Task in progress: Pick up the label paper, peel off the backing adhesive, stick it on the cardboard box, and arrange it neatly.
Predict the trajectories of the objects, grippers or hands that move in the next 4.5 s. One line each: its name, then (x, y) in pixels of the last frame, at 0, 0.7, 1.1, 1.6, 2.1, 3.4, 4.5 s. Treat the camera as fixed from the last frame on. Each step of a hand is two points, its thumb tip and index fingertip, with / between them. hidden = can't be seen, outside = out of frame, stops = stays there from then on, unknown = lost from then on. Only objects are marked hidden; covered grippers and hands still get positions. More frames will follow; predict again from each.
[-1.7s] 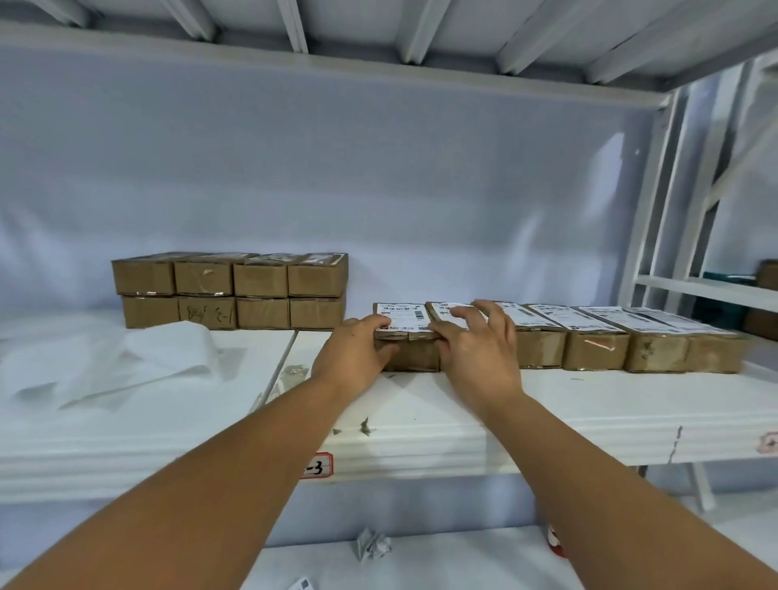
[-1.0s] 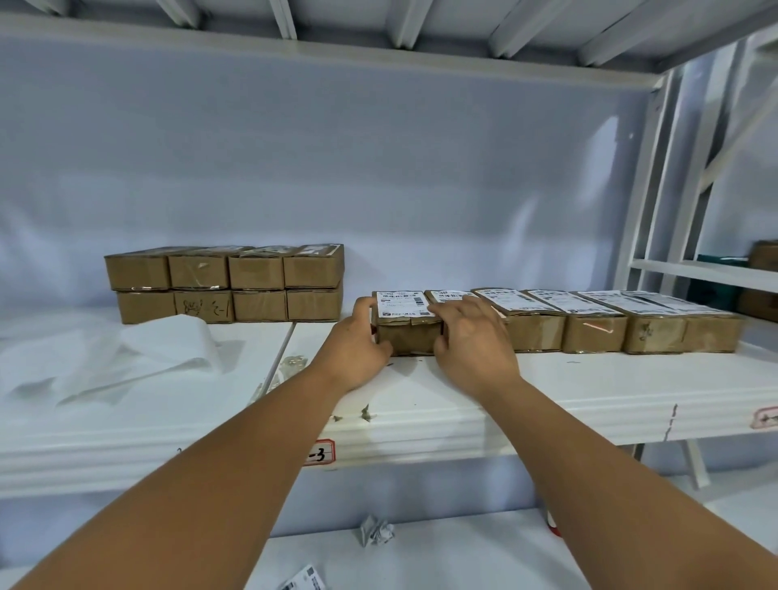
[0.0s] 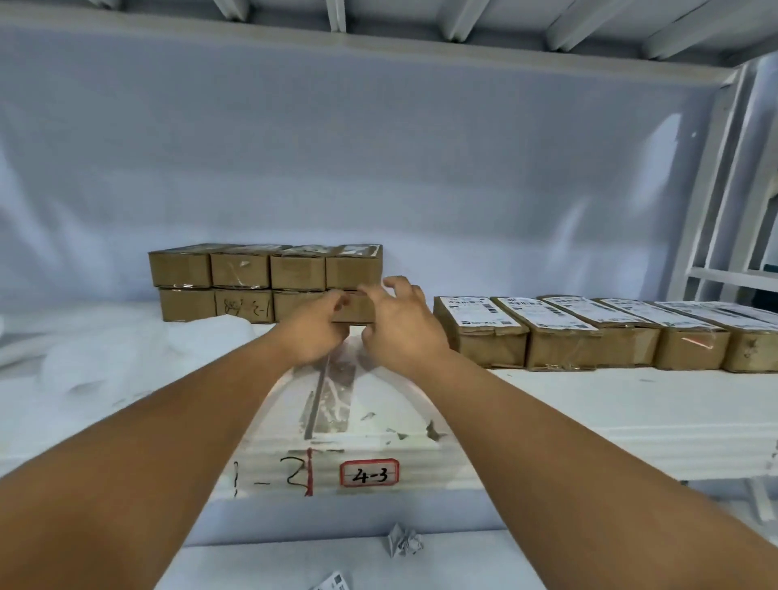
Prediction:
small cardboard box: (354, 266) (355, 264) (350, 247) (353, 262) (347, 331) (341, 340) (362, 343)
left hand: (345, 325)/(353, 303) (287, 306)/(302, 285) (305, 308)/(315, 279) (303, 284)/(316, 238) (284, 375)/(314, 329) (238, 364)/(251, 361) (137, 357)/(124, 311)
right hand: (374, 322)/(362, 278) (331, 279)/(349, 250) (339, 265)/(361, 247) (313, 278)/(351, 248) (309, 351)/(348, 308) (302, 369)/(341, 321) (198, 348)/(198, 317)

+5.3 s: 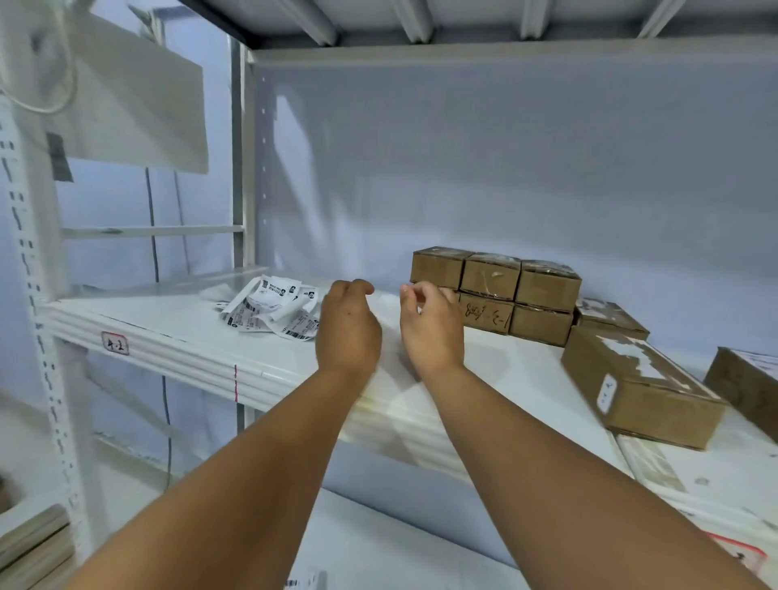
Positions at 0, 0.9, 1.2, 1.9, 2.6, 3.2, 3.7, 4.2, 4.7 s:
printed shipping label: hidden (284, 298) (291, 268) (491, 297) (558, 287) (562, 284) (577, 272) (512, 299) (583, 296)
white backing paper: hidden hidden hidden hidden (464, 292) (426, 300) (389, 310) stops
left hand: (346, 309)/(363, 280) (293, 316)/(299, 323) (297, 294)/(307, 305) (449, 285)/(454, 271) (497, 298)/(459, 266) (412, 321)/(446, 312) (402, 325)/(376, 296) (494, 294)/(499, 294) (572, 329)/(582, 295)
right hand: (406, 285)/(402, 293) (393, 311)/(390, 320) (372, 285)/(373, 301) (526, 325)/(498, 299) (567, 274)/(552, 305) (587, 286)/(596, 295) (556, 282)/(576, 285) (529, 326)/(535, 327) (612, 316)/(600, 318)

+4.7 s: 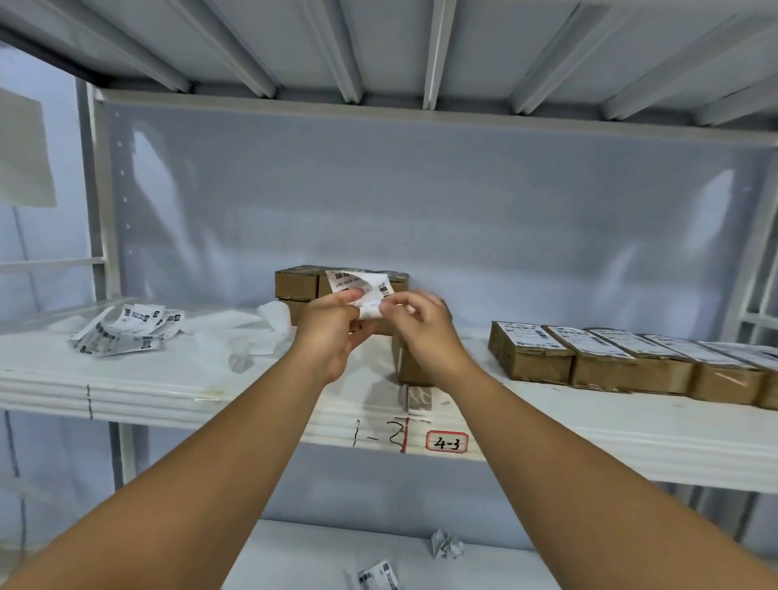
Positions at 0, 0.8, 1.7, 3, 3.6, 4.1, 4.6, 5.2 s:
small cardboard box: (413, 361) (413, 361) (413, 361) (413, 361) (413, 361) (433, 361) stops
printed shipping label: (361, 293) (430, 300) (425, 318) (426, 321) (427, 320) (430, 319) (428, 323) (425, 325)
left hand: (360, 316)/(368, 293) (417, 312)/(431, 298) (408, 337)/(422, 311) (422, 343)/(424, 314) (415, 340)/(428, 312) (420, 345)/(435, 319) (423, 340)/(441, 325) (410, 347)/(428, 327)
right hand: (370, 304)/(371, 306) (454, 322)/(441, 304) (440, 335)/(432, 312) (443, 337)/(433, 310) (430, 340)/(433, 311) (434, 337)/(433, 317) (435, 335)/(433, 323) (438, 327)/(429, 332)

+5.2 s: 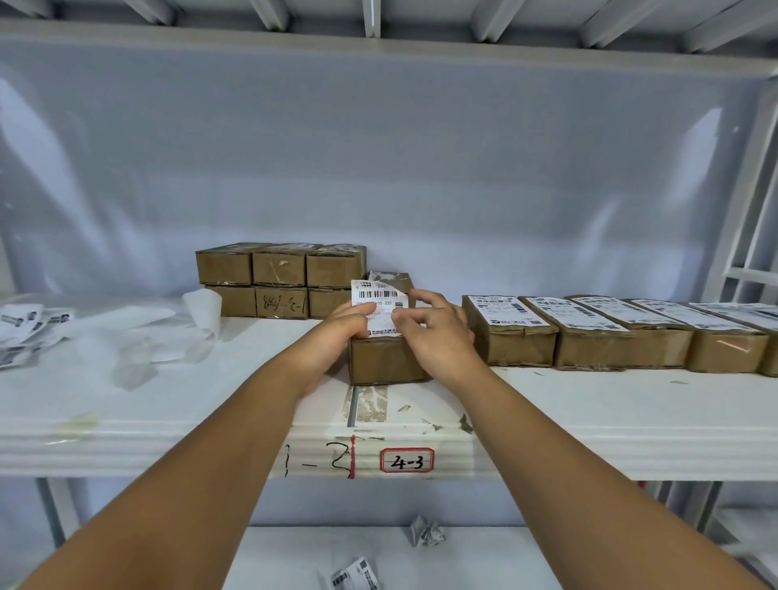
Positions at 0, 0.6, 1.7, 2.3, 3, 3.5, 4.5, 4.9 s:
small cardboard box: (387, 353) (387, 350) (381, 357) (384, 359) (384, 359) (382, 359) (437, 329) (443, 327)
printed shipping label: (379, 308) (379, 310) (382, 326) (384, 328) (390, 331) (383, 328) (436, 306) (442, 307)
left hand: (362, 336)/(384, 309) (370, 322)/(372, 304) (359, 318)/(376, 306) (387, 335)/(370, 304) (384, 329)/(400, 315) (381, 336)/(384, 307) (431, 339)/(419, 305) (431, 354)/(422, 311)
right hand: (394, 310)/(385, 315) (389, 323)/(373, 317) (409, 314)/(391, 304) (387, 339)/(379, 308) (391, 338)/(380, 319) (383, 347)/(376, 309) (461, 340)/(457, 305) (476, 337)/(471, 304)

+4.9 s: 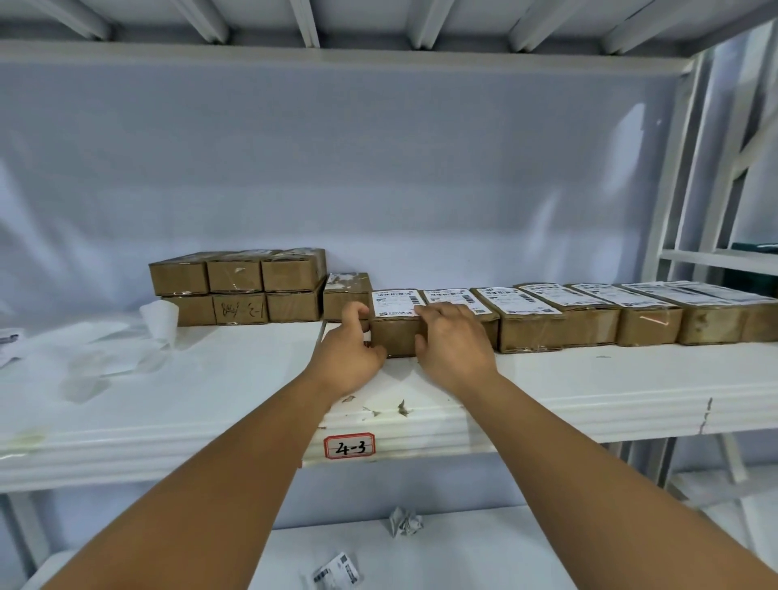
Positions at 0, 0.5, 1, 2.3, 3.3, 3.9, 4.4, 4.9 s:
small cardboard box: (346, 293) (346, 293) (346, 293) (339, 296) (287, 336) (298, 339) stops
left hand: (379, 347)/(370, 308) (371, 336)/(365, 304) (329, 342)/(329, 310) (249, 342)/(255, 324) (238, 365)/(259, 334) (11, 387)/(37, 362) outside outside
right hand: (421, 329)/(417, 298) (423, 331)/(417, 299) (365, 333)/(351, 317) (314, 304)/(334, 283) (255, 356)/(287, 316) (115, 376)/(103, 362) (66, 383)/(47, 384) (55, 384)/(56, 337)

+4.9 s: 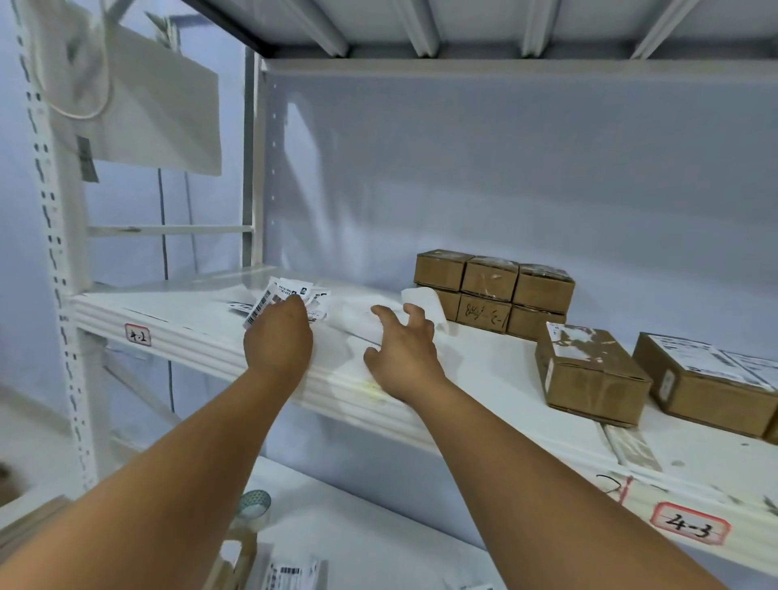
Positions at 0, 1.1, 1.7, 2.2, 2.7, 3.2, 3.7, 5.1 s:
printed shipping label: (277, 300) (492, 306) (492, 332) (433, 315) (407, 309) (443, 333) (429, 309) (443, 294)
white backing paper: hidden hidden (511, 329) (522, 329) (559, 204) (423, 217) (431, 198) (372, 313)
left hand: (281, 320)/(292, 313) (500, 335)/(495, 317) (466, 336)/(474, 349) (392, 333)/(404, 322) (396, 330)/(406, 320) (431, 327)/(443, 332) (414, 328)/(433, 330) (435, 321)/(452, 329)
right hand: (374, 344)/(374, 304) (513, 330)/(490, 320) (493, 352)/(491, 355) (548, 346)/(527, 336) (536, 235)/(530, 208) (413, 265)/(404, 274) (420, 230)/(415, 213) (458, 325)/(450, 307)

